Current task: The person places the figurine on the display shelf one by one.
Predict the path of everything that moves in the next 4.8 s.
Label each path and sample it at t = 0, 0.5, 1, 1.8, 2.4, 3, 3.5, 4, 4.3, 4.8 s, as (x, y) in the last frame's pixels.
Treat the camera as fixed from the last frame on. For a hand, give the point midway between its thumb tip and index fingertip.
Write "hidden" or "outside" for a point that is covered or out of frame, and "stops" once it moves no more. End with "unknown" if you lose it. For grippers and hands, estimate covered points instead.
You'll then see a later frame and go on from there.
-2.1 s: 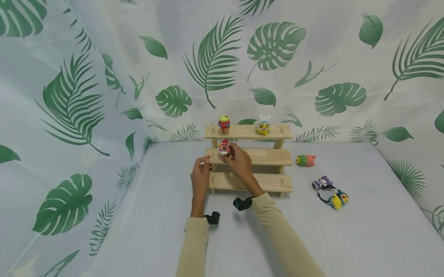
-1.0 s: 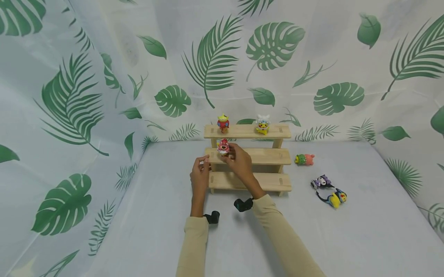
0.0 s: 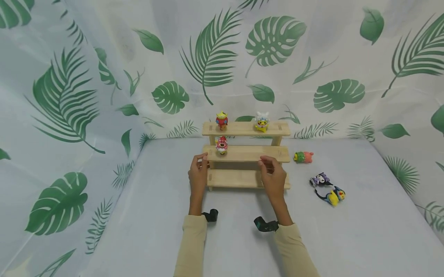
yellow figurine in black and blue hood: (335, 197) (335, 197) (335, 197) (336, 198) (328, 184) (312, 164) (292, 154) (271, 148) (264, 146) (262, 146)
right hand: (268, 159) (321, 168) (352, 188) (345, 190) (334, 179) (317, 164) (294, 157) (277, 152) (270, 150) (268, 149)

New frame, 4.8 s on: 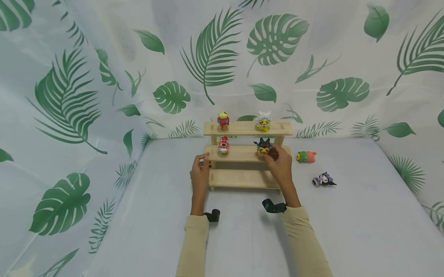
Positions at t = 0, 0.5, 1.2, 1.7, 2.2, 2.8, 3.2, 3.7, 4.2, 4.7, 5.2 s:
right hand: (270, 149) (270, 149) (271, 150) (271, 150) (272, 150) (271, 150) (273, 151) (298, 157) (345, 178) (334, 176) (329, 177)

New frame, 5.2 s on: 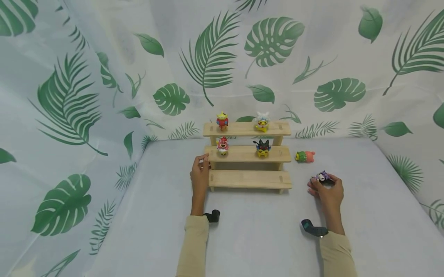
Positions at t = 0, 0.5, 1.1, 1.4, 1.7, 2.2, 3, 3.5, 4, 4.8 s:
purple and black Kuromi figurine: (323, 178) (323, 178) (323, 176) (325, 174) (311, 176) (280, 177) (235, 176) (228, 176) (225, 174) (224, 173)
right hand: (328, 177) (328, 177) (329, 176) (331, 175) (317, 174) (285, 176) (242, 177) (235, 176) (233, 174) (231, 173)

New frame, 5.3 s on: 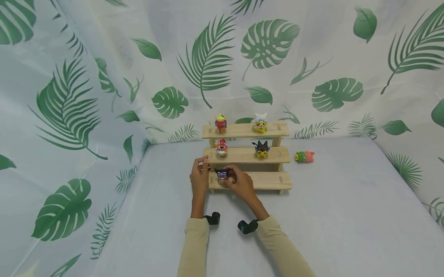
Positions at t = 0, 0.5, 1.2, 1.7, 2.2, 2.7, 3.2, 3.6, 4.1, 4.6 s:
right hand: (230, 175) (230, 176) (230, 176) (230, 176) (230, 177) (230, 177) (230, 177) (231, 177) (240, 178) (277, 174)

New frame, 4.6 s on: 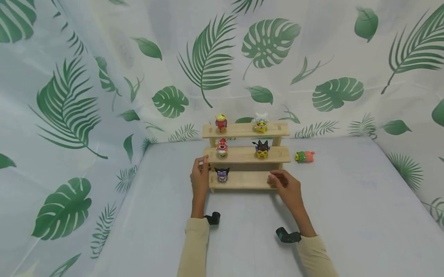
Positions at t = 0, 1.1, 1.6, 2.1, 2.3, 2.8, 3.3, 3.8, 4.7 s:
yellow figurine in pink and green costume: (305, 156) (305, 156) (305, 156) (304, 158) (305, 159) (306, 161) (311, 162) (310, 163) (309, 166)
right hand: (278, 174) (317, 160) (309, 152) (307, 155) (308, 155) (310, 157) (312, 157) (315, 158) (315, 160)

